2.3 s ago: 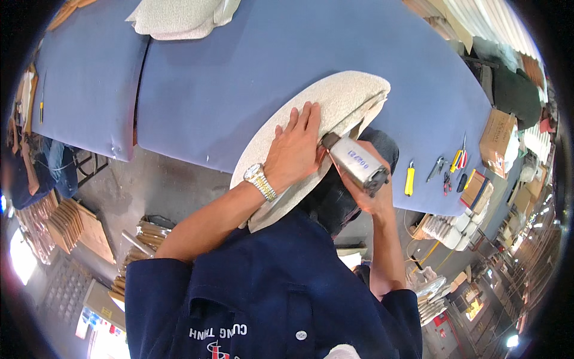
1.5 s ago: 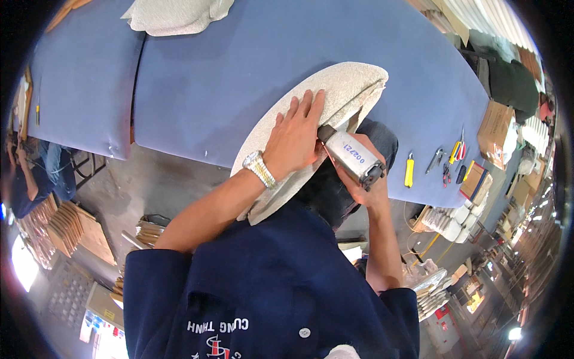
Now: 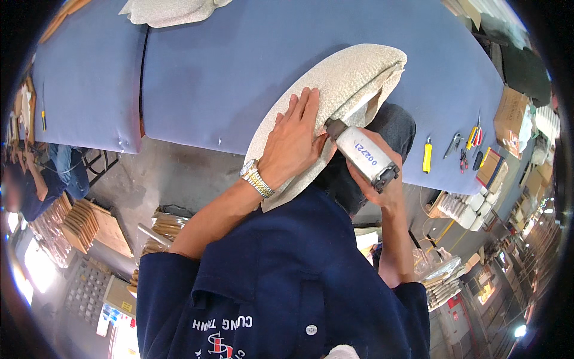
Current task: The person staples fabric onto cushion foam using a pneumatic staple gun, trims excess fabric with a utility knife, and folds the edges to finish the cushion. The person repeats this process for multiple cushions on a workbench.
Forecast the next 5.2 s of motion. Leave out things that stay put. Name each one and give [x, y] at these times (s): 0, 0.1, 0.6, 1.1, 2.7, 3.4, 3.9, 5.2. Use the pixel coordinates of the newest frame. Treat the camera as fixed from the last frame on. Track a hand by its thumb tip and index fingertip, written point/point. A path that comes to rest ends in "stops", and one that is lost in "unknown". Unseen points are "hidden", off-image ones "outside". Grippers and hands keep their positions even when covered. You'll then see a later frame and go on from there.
silver pneumatic staple gun: [362, 154] [360, 156] [360, 155] [352, 163] [346, 167] [338, 175] [333, 175] [397, 143]
left hand: [320, 136]/[313, 88] [318, 137]/[313, 88] [317, 142]/[314, 91] [316, 145]/[316, 93] [312, 157]/[299, 107] [304, 156]/[296, 107] [297, 156]/[295, 106] [344, 158]/[329, 145]
right hand: [350, 161]/[354, 132] [349, 165]/[351, 134] [348, 163]/[349, 133] [341, 170]/[344, 138] [338, 173]/[340, 145] [328, 188]/[334, 150] [322, 191]/[327, 153] [400, 161]/[403, 150]

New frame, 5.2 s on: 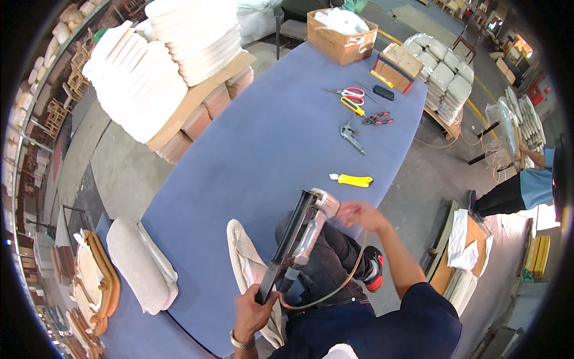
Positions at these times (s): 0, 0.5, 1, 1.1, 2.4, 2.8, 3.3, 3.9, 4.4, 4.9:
silver pneumatic staple gun: [300, 238] [300, 239] [307, 235] [305, 239] [307, 266] [303, 261] [300, 267] [288, 269] [285, 249] [295, 236]
left hand: [277, 294]/[266, 295] [284, 280]/[272, 279] [299, 280]/[289, 276] [298, 284]/[287, 279] [301, 285]/[293, 282] [297, 300]/[282, 294] [295, 305]/[281, 293] [284, 309]/[272, 290] [285, 298]/[267, 279] [299, 275]/[258, 253]
right hand: [343, 218]/[337, 209] [376, 109]/[379, 105] [382, 111]/[384, 106] [381, 116]/[381, 110] [350, 171]/[344, 163] [339, 202]/[335, 198] [322, 210]/[318, 203] [331, 222]/[314, 233] [308, 220]/[293, 237] [320, 223]/[309, 235]

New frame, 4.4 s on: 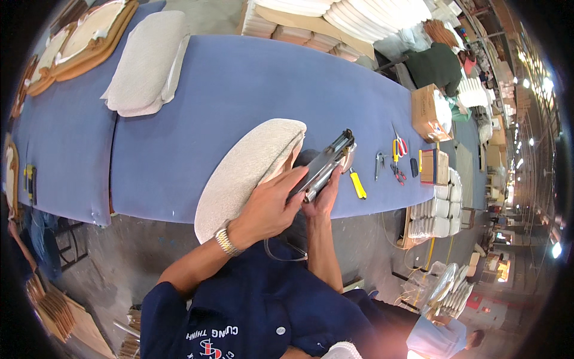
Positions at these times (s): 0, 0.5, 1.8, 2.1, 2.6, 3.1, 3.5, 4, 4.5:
cream fabric-covered cushion: [247, 175] [247, 175] [266, 163] [266, 165] [271, 157] [268, 157] [268, 159] stops
silver pneumatic staple gun: [325, 166] [355, 163] [295, 158] [293, 167] [292, 161] [284, 167] [287, 169] [285, 173] [288, 177]
left hand: [302, 196]/[306, 169] [329, 189]/[318, 147] [214, 190]/[227, 194] [233, 160]/[234, 150] [268, 168]/[254, 141] [259, 171]/[240, 141] [257, 173]/[241, 144] [259, 174]/[243, 143] [261, 179]/[247, 148]
right hand: [343, 167]/[322, 167] [371, 173]/[350, 173] [293, 172]/[296, 156] [283, 181]/[283, 154] [283, 174]/[281, 148] [279, 178]/[272, 151] [281, 179]/[275, 154] [280, 182]/[274, 157] [283, 190]/[276, 161]

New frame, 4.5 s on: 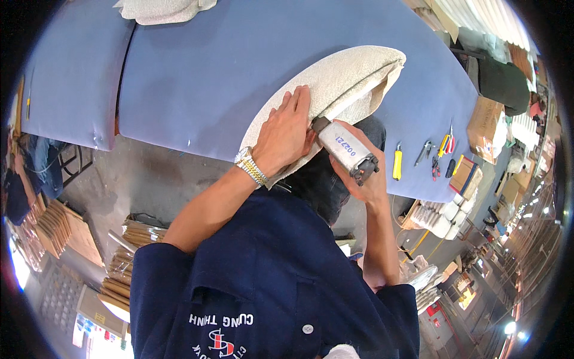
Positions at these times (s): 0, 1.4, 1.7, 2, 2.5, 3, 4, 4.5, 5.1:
silver pneumatic staple gun: [345, 149] [340, 145] [338, 153] [338, 154] [335, 163] [331, 157] [323, 172] [319, 172] [314, 177]
left hand: [308, 133]/[302, 90] [308, 133]/[295, 90] [300, 137]/[293, 91] [303, 140]/[296, 93] [299, 143]/[297, 95] [299, 155]/[290, 96] [288, 149]/[285, 101] [286, 169]/[287, 104] [279, 162]/[269, 111]
right hand: [334, 162]/[338, 124] [329, 155]/[331, 122] [326, 162]/[327, 130] [324, 167]/[328, 131] [324, 177]/[326, 140] [319, 170]/[322, 135] [314, 179]/[314, 148] [308, 180]/[311, 147] [306, 183]/[305, 153]

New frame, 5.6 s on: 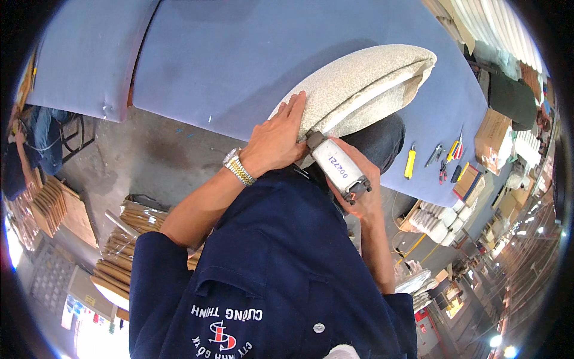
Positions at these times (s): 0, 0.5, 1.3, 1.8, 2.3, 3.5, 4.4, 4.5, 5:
cream fabric-covered cushion: [345, 101] [343, 102] [345, 102] [344, 103] [355, 94] [335, 59] [349, 98] [343, 94] [358, 96]
silver pneumatic staple gun: [338, 166] [335, 164] [328, 168] [321, 177] [349, 170] [406, 114] [415, 118] stops
yellow utility knife: [410, 162] [410, 162] [410, 162] [410, 162] [410, 162] hidden [420, 166] [414, 160] [377, 104]
left hand: [305, 141]/[301, 91] [303, 155]/[303, 96] [298, 155]/[303, 101] [293, 155]/[300, 102] [288, 148]/[288, 97] [358, 59]/[350, 23] [354, 121]/[361, 126] [343, 126]/[360, 129] [358, 33]/[354, 22]
right hand: [329, 174]/[333, 141] [327, 171]/[329, 140] [320, 175]/[324, 142] [316, 188]/[319, 148] [343, 181]/[361, 145] [417, 126]/[425, 128] [421, 153]/[425, 145] [425, 156]/[427, 148] [385, 84]/[376, 84]

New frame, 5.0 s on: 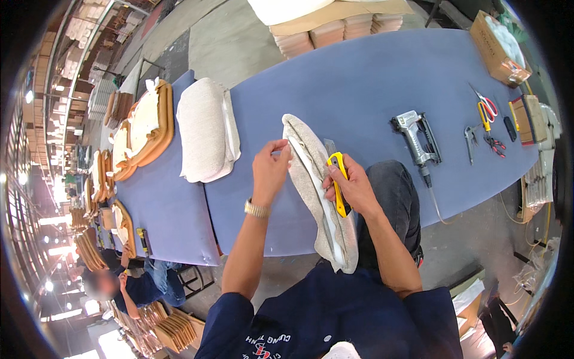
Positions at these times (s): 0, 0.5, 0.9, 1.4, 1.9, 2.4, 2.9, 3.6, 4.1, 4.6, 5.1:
yellow utility knife: [339, 183] [337, 178] [328, 149] [324, 142] [324, 139] [328, 144] [335, 158] [350, 187] [348, 191] [349, 183] [346, 178]
left hand: [291, 151]/[288, 143] [294, 131]/[284, 133] [288, 131]/[289, 136] [293, 128]/[294, 134] [296, 128]/[295, 133] [297, 126]/[298, 132] [296, 129]/[295, 133] [288, 145]/[288, 151] [306, 140]/[301, 150] [297, 143]/[296, 151] [300, 143]/[300, 149]
right hand: [331, 166]/[331, 169] [325, 163]/[328, 167] [311, 141]/[320, 142] [311, 138]/[319, 139] [317, 138]/[324, 144] [316, 139]/[324, 137] [322, 152]/[331, 149] [340, 182]/[346, 176] [334, 177]/[343, 178] [335, 173]/[341, 168] [335, 170]/[341, 164]

